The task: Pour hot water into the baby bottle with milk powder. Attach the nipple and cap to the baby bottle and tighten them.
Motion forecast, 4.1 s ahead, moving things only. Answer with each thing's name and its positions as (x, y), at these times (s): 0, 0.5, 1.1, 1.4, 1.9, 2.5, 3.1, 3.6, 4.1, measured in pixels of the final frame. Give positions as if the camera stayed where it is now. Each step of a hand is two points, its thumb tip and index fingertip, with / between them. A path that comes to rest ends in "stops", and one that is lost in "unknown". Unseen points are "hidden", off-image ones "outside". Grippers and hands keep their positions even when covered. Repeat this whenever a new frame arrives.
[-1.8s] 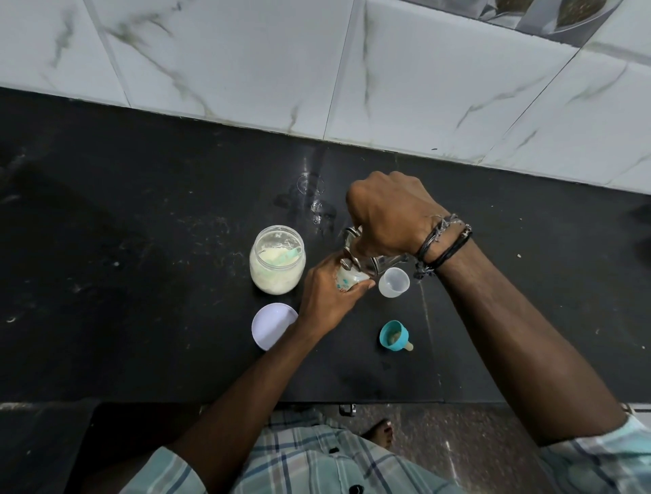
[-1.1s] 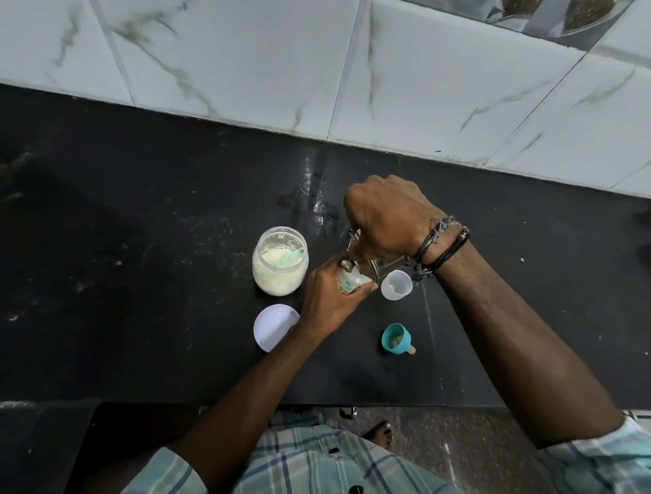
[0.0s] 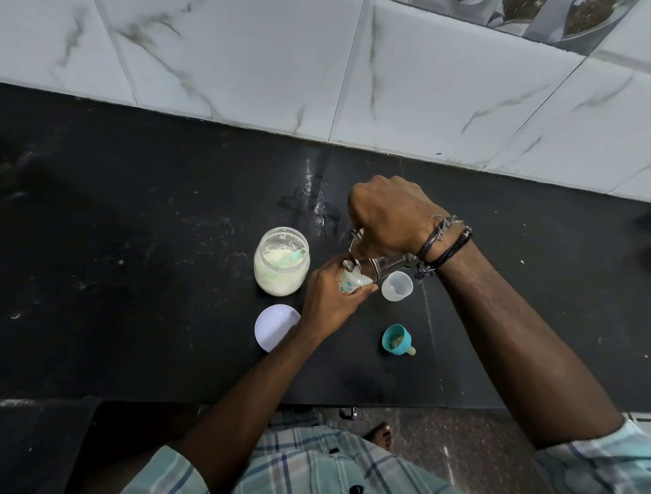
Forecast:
small steel lidded pot with handle: (369, 261) (371, 261) (390, 255) (405, 256) (411, 244) (342, 174) (317, 170) stops
left hand: (375, 283)/(356, 263) (374, 285)/(355, 266) (375, 286)/(362, 258) (374, 285)/(356, 251) (378, 289)/(351, 248) (310, 256)/(294, 246) (226, 258)/(224, 262) (228, 260)/(225, 262) (220, 264)/(226, 272)
right hand: (353, 236)/(377, 218) (354, 243)/(379, 221) (399, 238)/(408, 233) (419, 242)/(433, 243) (440, 229)/(443, 235) (373, 170)/(370, 177) (340, 175)/(339, 171) (342, 176)/(337, 174) (402, 202)/(399, 200)

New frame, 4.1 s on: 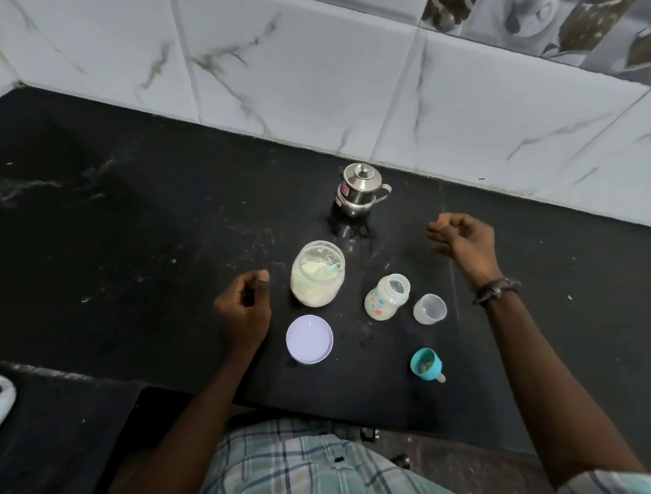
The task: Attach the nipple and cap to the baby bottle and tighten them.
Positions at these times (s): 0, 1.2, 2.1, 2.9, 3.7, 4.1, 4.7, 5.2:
teal bottle ring with nipple: (427, 365) (432, 332) (395, 285) stops
left hand: (260, 271)/(264, 279) (404, 318)/(375, 266) (402, 306)/(389, 280) stops
right hand: (440, 225)/(437, 223) (414, 341)/(428, 309) (399, 293)/(387, 267) (369, 270)/(419, 279) (384, 292)/(411, 284) (391, 297)/(399, 274) (404, 287)/(389, 270) (390, 293)/(389, 266)

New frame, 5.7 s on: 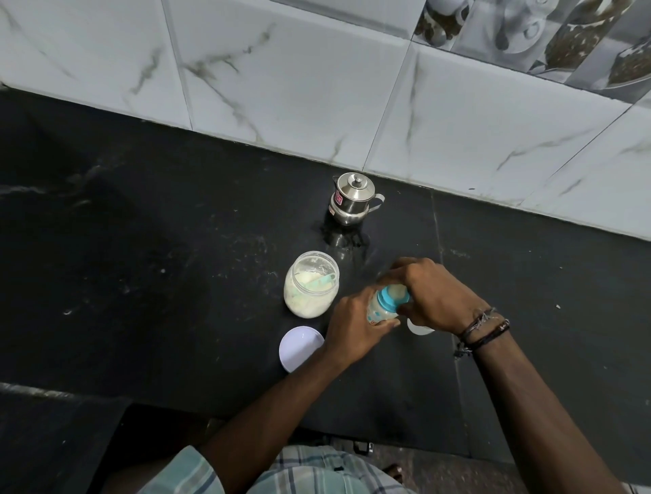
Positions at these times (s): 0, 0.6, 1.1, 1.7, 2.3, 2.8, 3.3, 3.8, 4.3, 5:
right hand: (393, 308)/(382, 283) (371, 291)/(409, 287) (399, 300)/(379, 272) (365, 291)/(418, 285) (371, 296)/(424, 294) (372, 297)/(420, 296) (375, 295)/(415, 298) (380, 303)/(392, 283) (378, 298)/(411, 300) (383, 313)/(406, 298)

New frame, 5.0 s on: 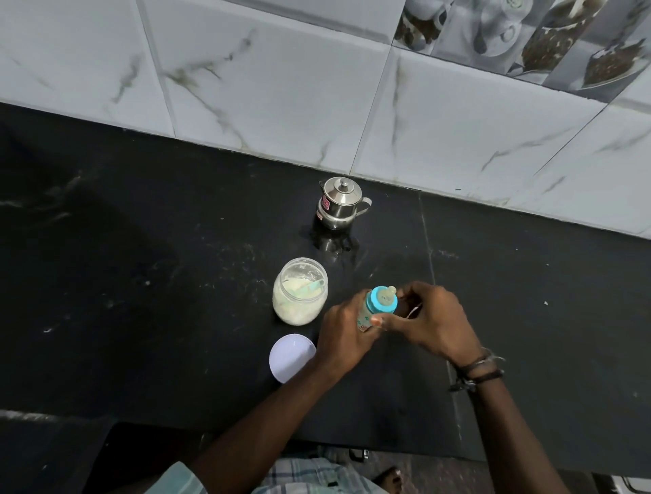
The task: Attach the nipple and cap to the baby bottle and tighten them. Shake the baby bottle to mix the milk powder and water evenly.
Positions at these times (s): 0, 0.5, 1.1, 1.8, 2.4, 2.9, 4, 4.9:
printed plastic baby bottle: (366, 317) (370, 315) (369, 316) (368, 316) (366, 318) (366, 316) (386, 316) (392, 318)
teal bottle ring with nipple: (382, 299) (382, 300) (382, 301) (379, 302) (378, 303) (377, 302) (421, 289) (429, 282)
clear plastic bottle cap: (414, 311) (410, 324) (411, 303) (396, 290) (378, 300) (380, 297) (428, 300) (437, 290)
left hand: (387, 322)/(370, 288) (391, 325)/(370, 287) (390, 324)/(369, 288) (392, 324)/(371, 290) (385, 324)/(367, 291) (383, 324)/(369, 294) (217, 300)/(214, 285) (214, 301)/(214, 288)
right hand: (373, 318)/(395, 302) (399, 341)/(409, 297) (396, 311)/(417, 277) (385, 308)/(398, 267) (376, 309)/(367, 276) (365, 306)/(377, 282) (381, 313)/(385, 304) (393, 313)/(404, 288)

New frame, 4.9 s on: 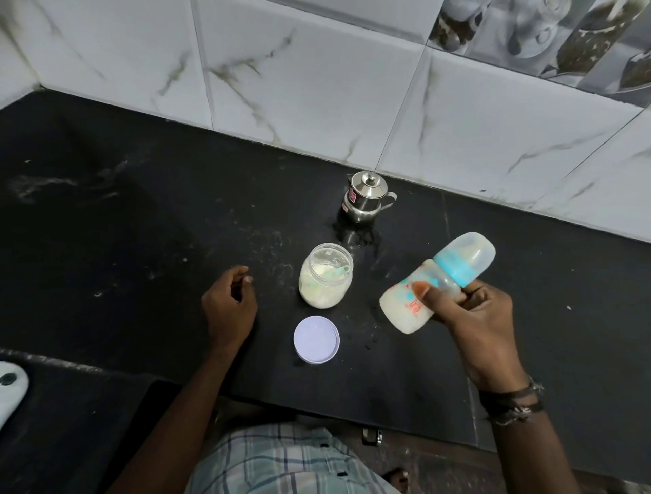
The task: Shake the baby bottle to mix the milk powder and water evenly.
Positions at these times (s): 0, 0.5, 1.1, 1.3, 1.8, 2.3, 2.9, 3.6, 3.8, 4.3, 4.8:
teal bottle ring with nipple: (455, 267) (435, 271) (435, 271) (432, 274) (434, 275) (458, 265) (456, 264) (442, 271) (451, 267) stops
clear plastic bottle cap: (470, 254) (442, 252) (448, 255) (441, 258) (447, 262) (474, 252) (471, 248) (456, 255) (466, 252) stops
right hand: (419, 294)/(430, 272) (403, 289)/(424, 264) (399, 294)/(418, 269) (399, 294)/(420, 267) (400, 297)/(419, 272) (417, 286)/(434, 267) (419, 281)/(437, 260) (406, 292)/(422, 271) (405, 292)/(419, 270) (404, 297)/(420, 273) (404, 291)/(420, 269)

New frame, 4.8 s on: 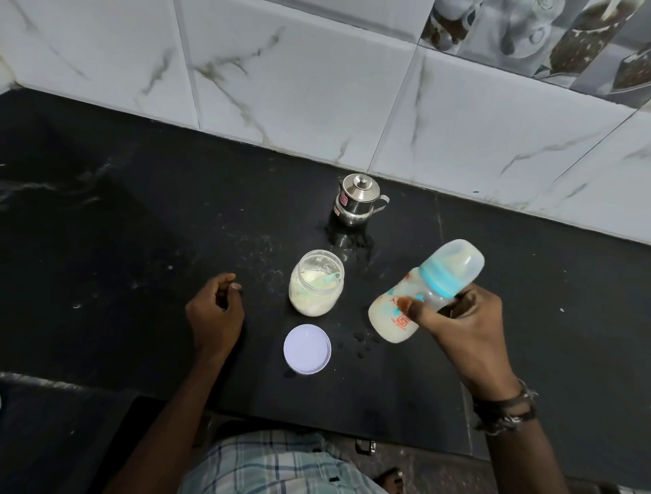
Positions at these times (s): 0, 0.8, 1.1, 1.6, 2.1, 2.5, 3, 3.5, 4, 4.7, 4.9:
printed plastic baby bottle: (406, 308) (403, 312) (405, 317) (404, 316) (407, 316) (416, 313) (414, 313) (407, 317) (413, 322) stops
teal bottle ring with nipple: (441, 277) (413, 293) (414, 299) (423, 294) (434, 294) (428, 294) (427, 295) (424, 295) (431, 298) (427, 300) (432, 297)
clear plastic bottle cap: (458, 262) (420, 277) (418, 283) (434, 279) (449, 281) (437, 278) (434, 280) (434, 278) (440, 282) (430, 283) (440, 282)
right hand: (396, 302)/(412, 279) (386, 313)/(407, 292) (389, 316)/(409, 290) (392, 319)/(409, 292) (398, 319)/(417, 292) (402, 314)/(421, 288) (400, 313)/(421, 291) (394, 320)/(410, 295) (400, 322)/(417, 299) (400, 316)/(422, 298) (400, 315)/(421, 300)

